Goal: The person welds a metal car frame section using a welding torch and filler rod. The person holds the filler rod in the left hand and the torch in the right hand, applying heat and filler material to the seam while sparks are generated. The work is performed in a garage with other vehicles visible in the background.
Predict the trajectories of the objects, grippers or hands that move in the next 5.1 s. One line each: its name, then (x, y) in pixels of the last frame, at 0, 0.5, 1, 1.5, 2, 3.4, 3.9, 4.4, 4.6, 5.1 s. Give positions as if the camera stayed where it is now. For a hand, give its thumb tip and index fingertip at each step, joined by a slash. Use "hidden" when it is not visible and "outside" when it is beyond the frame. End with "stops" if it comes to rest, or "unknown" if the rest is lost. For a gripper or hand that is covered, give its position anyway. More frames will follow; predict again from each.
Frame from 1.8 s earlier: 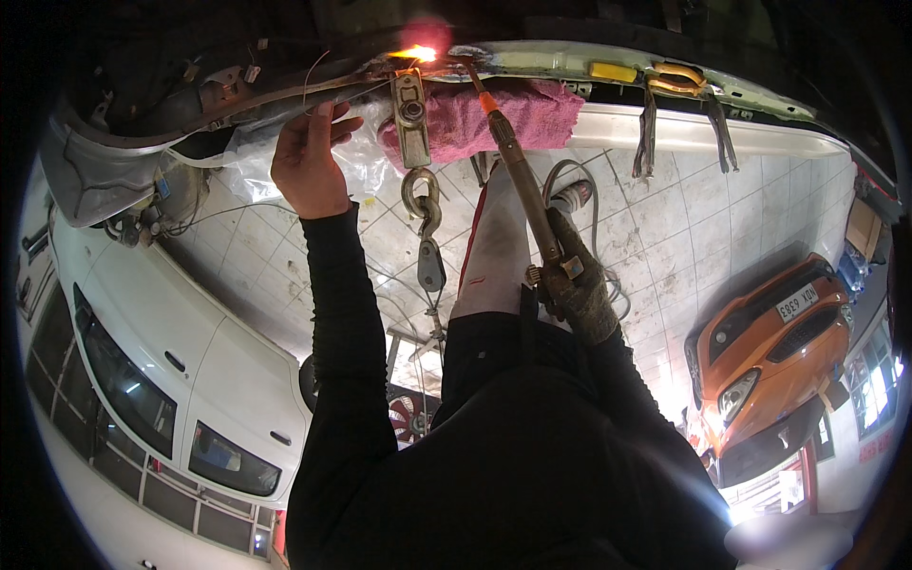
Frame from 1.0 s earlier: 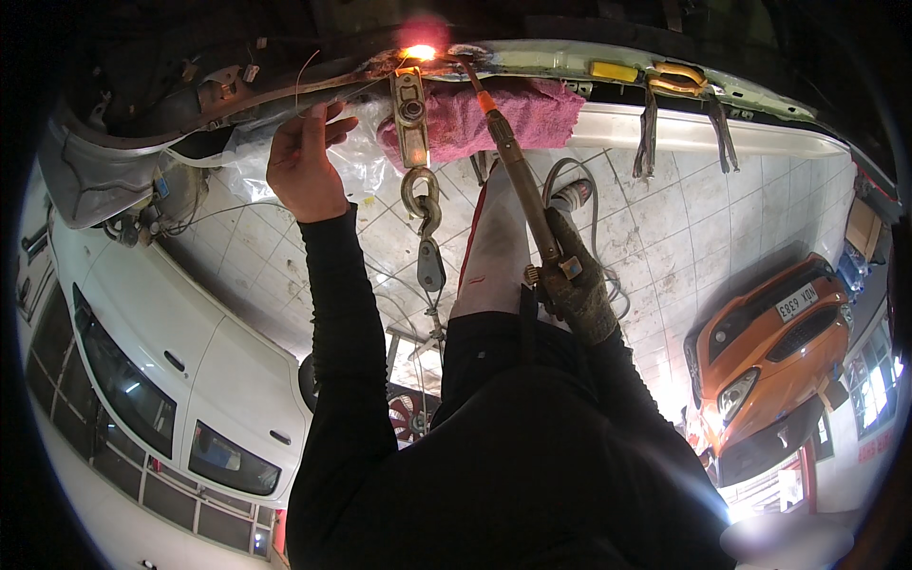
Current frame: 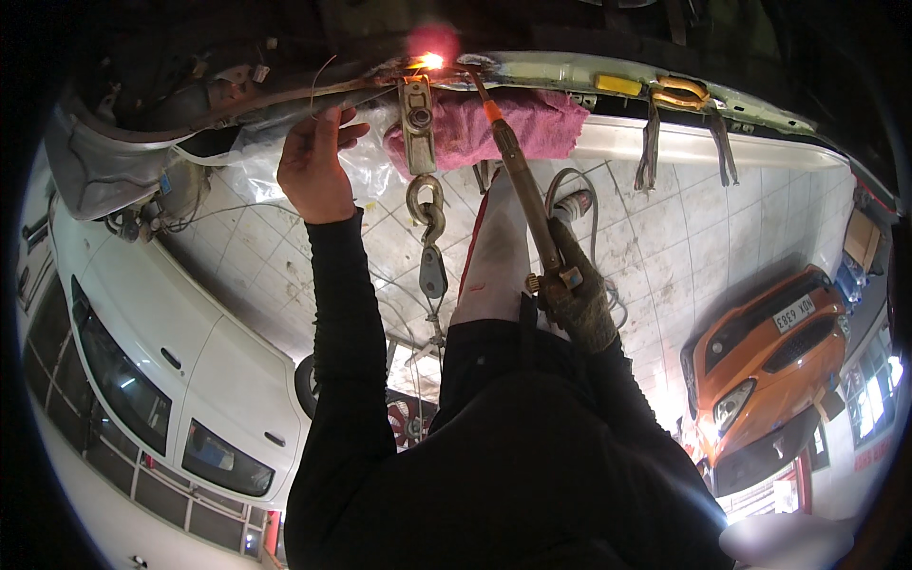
thin bent filler rod: (348, 108) (350, 107) (350, 107) (349, 107) (349, 107) (354, 124) (354, 119) (353, 118) (354, 118) (392, 170)
left hand: (329, 110)/(335, 114) (332, 110)/(334, 113) (331, 110)/(334, 113) (331, 108)/(336, 111) (331, 109)/(336, 114) (341, 129)/(345, 134) (343, 123)/(346, 129) (340, 124)/(343, 127) (342, 123)/(345, 127) (377, 177)/(379, 176)

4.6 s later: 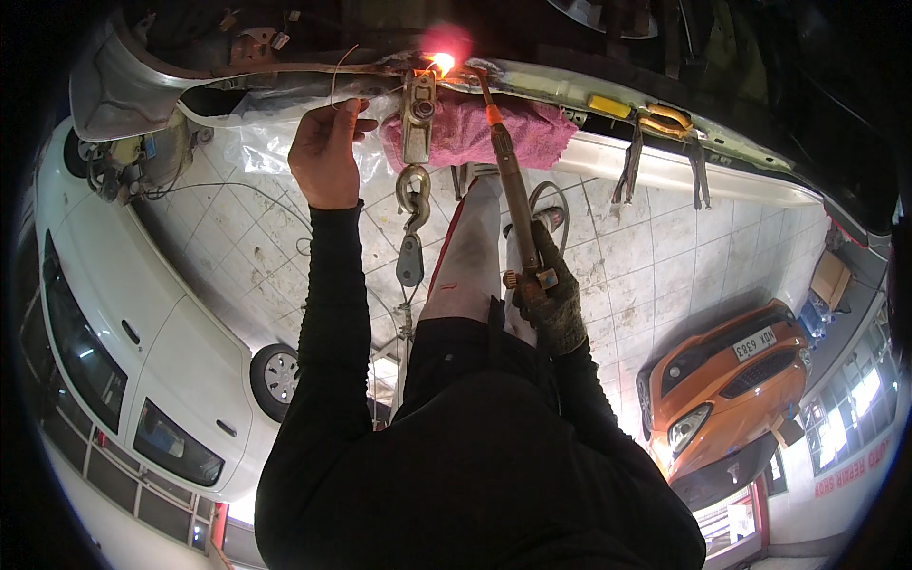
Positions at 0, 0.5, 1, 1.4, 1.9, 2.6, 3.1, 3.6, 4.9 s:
gas welding torch: (513, 182) (519, 181) (539, 181) (525, 183) (517, 185) (517, 182) (517, 182) (517, 181) (517, 188)
thin bent filler rod: (362, 100) (389, 155) (394, 148) (384, 129) (385, 118) (380, 113) (379, 113) hidden (382, 122)
left hand: (351, 102)/(351, 108) (374, 159)/(376, 159) (387, 158)/(386, 157) (369, 139)/(373, 137) (365, 129)/(370, 129) (363, 118)/(368, 122) (359, 120)/(365, 123) unknown
right hand: (525, 280)/(534, 231) (529, 275)/(542, 225) (544, 266)/(557, 216) (533, 261)/(542, 213) (525, 264)/(534, 216) (528, 259)/(538, 214) (530, 262)/(537, 214) (531, 259)/(538, 211) (529, 272)/(537, 217)

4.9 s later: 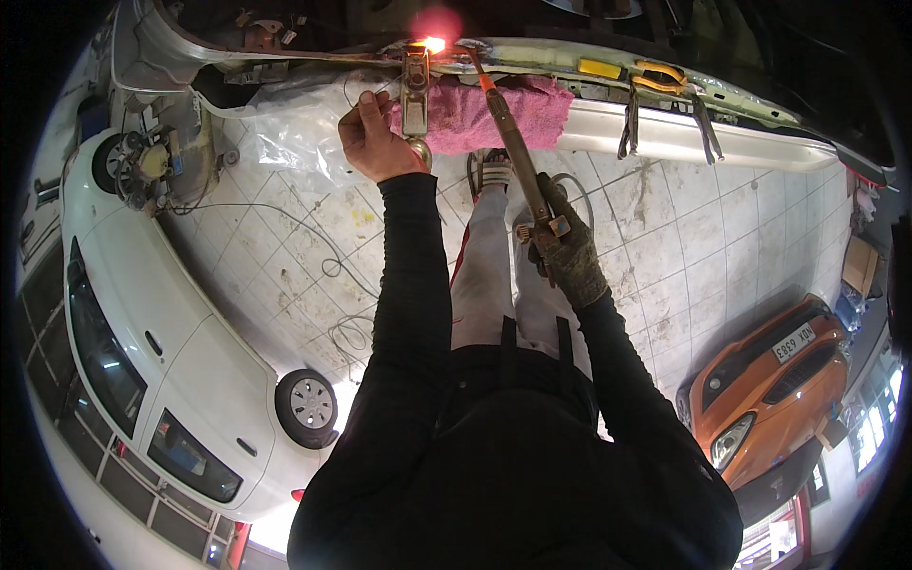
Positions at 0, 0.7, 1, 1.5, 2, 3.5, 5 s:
right hand: (540, 235)/(543, 179) (533, 214)/(543, 173) (528, 223)/(543, 175) (533, 217)/(542, 174) stops

